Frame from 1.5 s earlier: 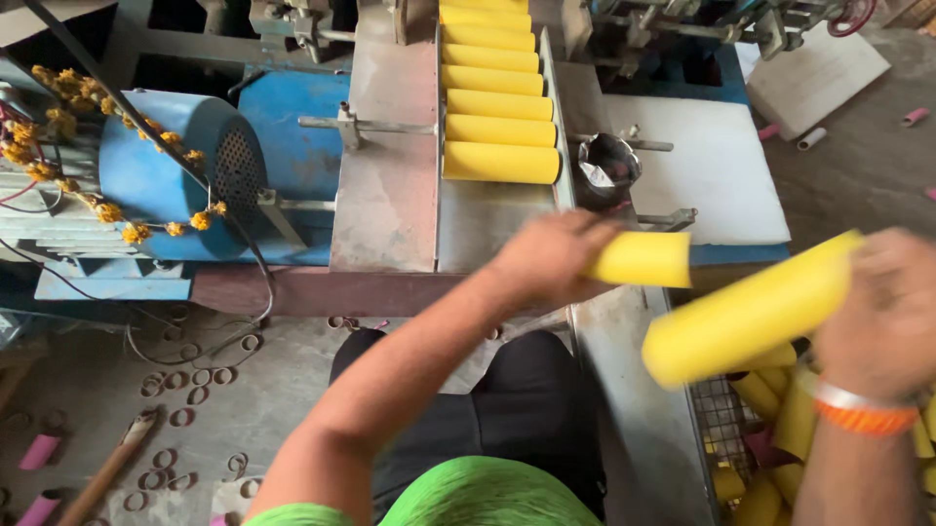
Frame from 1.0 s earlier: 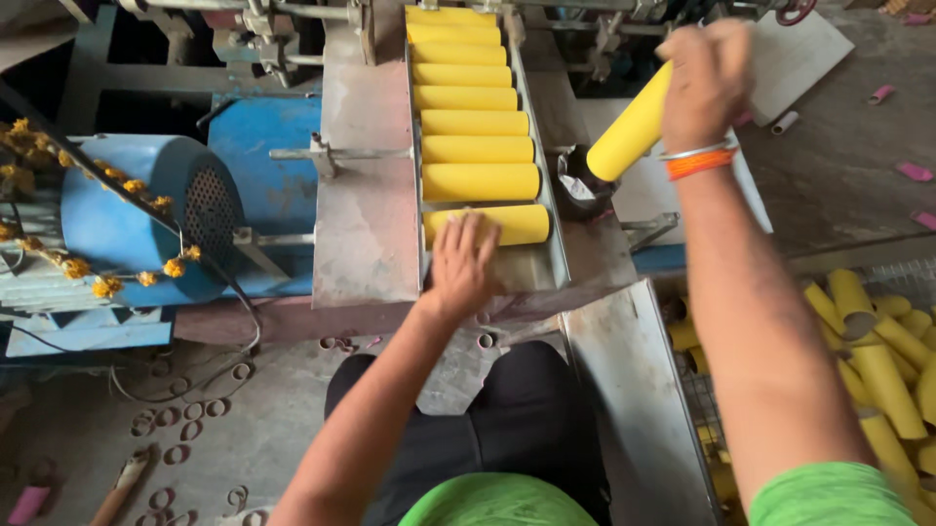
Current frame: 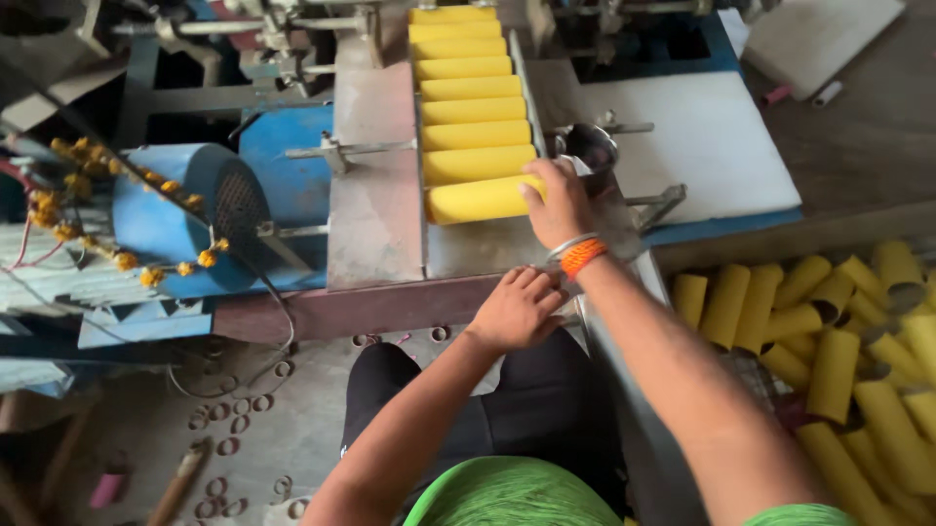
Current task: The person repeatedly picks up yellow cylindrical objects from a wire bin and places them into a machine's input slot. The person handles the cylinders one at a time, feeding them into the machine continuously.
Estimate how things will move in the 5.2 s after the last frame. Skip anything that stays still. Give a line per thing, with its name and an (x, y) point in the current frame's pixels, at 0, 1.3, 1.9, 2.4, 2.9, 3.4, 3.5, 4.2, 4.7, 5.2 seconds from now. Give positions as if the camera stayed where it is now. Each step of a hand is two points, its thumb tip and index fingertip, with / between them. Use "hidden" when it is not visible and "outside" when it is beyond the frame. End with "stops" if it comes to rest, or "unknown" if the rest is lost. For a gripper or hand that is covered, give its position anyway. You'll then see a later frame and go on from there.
yellow cardboard tube: (486, 199) (492, 138) (492, 138) (492, 138) (492, 138) (492, 138) (492, 138) (492, 138) (492, 138) hidden
pair of yellow cardboard tubes: hidden (712, 321) (886, 308) (505, 205) (503, 207) (492, 162) stops
pair of yellow cardboard tubes: hidden hidden hidden hidden hidden (704, 348) (710, 374) (767, 390) (500, 205) (496, 208)
left hand: (561, 319)/(560, 294) (728, 375)/(721, 357) (724, 367)/(754, 293) (506, 264)/(514, 168) (488, 252)/(505, 178) (561, 295)/(579, 236) (549, 316)/(568, 260) (560, 352)/(565, 301) (509, 252)/(517, 215) (587, 301)/(600, 252)
right hand: (538, 178)/(541, 163) (750, 343)/(755, 344) outside (561, 191)/(562, 185) (800, 346)/(803, 340) (749, 362)/(762, 358) (754, 362)/(756, 345) (796, 369)/(783, 353) (557, 180)/(562, 164) (800, 367)/(807, 359)

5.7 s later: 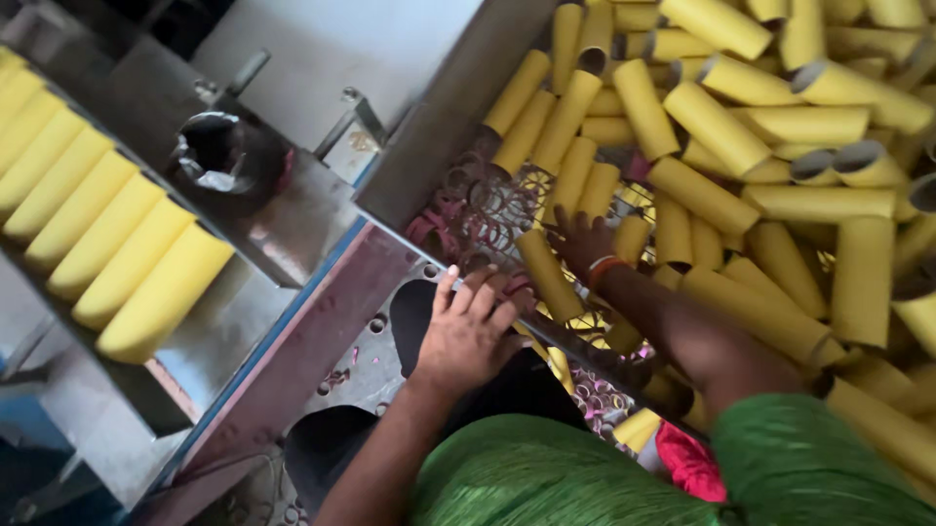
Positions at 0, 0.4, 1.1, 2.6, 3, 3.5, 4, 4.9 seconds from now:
pair of yellow cardboard tubes: (584, 187) (586, 167) (287, 279) (171, 280) stops
pair of yellow cardboard tubes: hidden hidden hidden (566, 140) (588, 102) (530, 145) (279, 303) (181, 291)
left hand: (528, 344)/(527, 297) (537, 353)/(534, 302) (265, 380)/(205, 349) (521, 329)/(509, 259) (514, 328)/(503, 262) (480, 337)/(444, 279) (266, 391)/(203, 361) (308, 357)/(254, 318)
right hand: (569, 251)/(555, 232) (602, 154)/(596, 144) (329, 242)/(313, 230) (508, 216)/(513, 171) (553, 151)/(573, 128) (572, 146)/(570, 112) (308, 293)/(284, 274) (576, 224)/(570, 197)

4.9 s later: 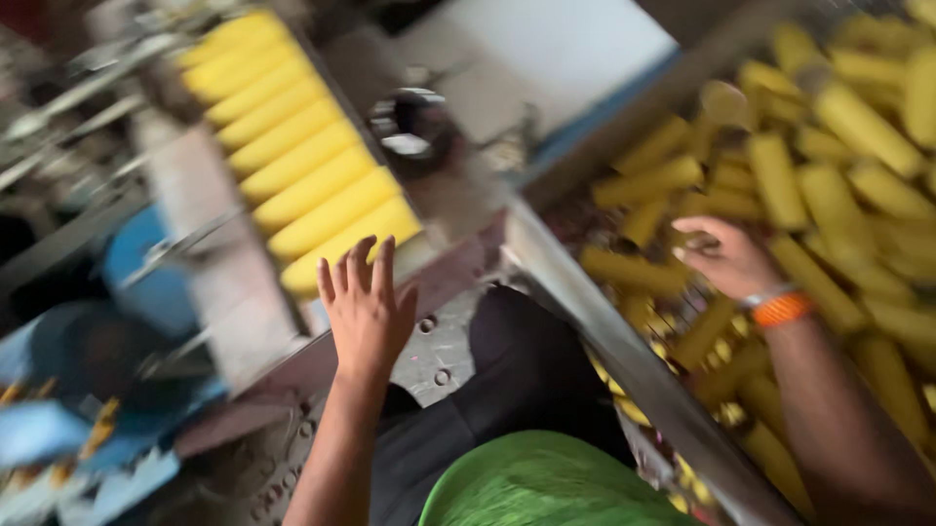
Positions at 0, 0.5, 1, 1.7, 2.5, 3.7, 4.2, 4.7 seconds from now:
yellow cardboard tube: hidden (649, 211) (645, 210) (562, 248) (314, 208) stops
yellow cardboard tube: hidden (689, 229) (685, 224) (652, 324) (411, 238) (325, 232) stops
pair of yellow cardboard tubes: hidden hidden hidden hidden hidden (679, 226) (683, 236) (690, 250)
left hand: (419, 293)/(394, 243) (624, 360)/(639, 298) (620, 356)/(633, 297) (553, 305)/(516, 214) (391, 286)/(350, 243) (595, 343)/(604, 276) (596, 337)/(602, 286) (594, 340)/(596, 286)
right hand: (674, 255)/(673, 230) (662, 269)/(693, 246) (624, 242)/(651, 235) (607, 205)/(590, 188) (419, 193)/(408, 185) (649, 278)/(645, 271) (642, 306)/(636, 288) (746, 222)/(716, 216)

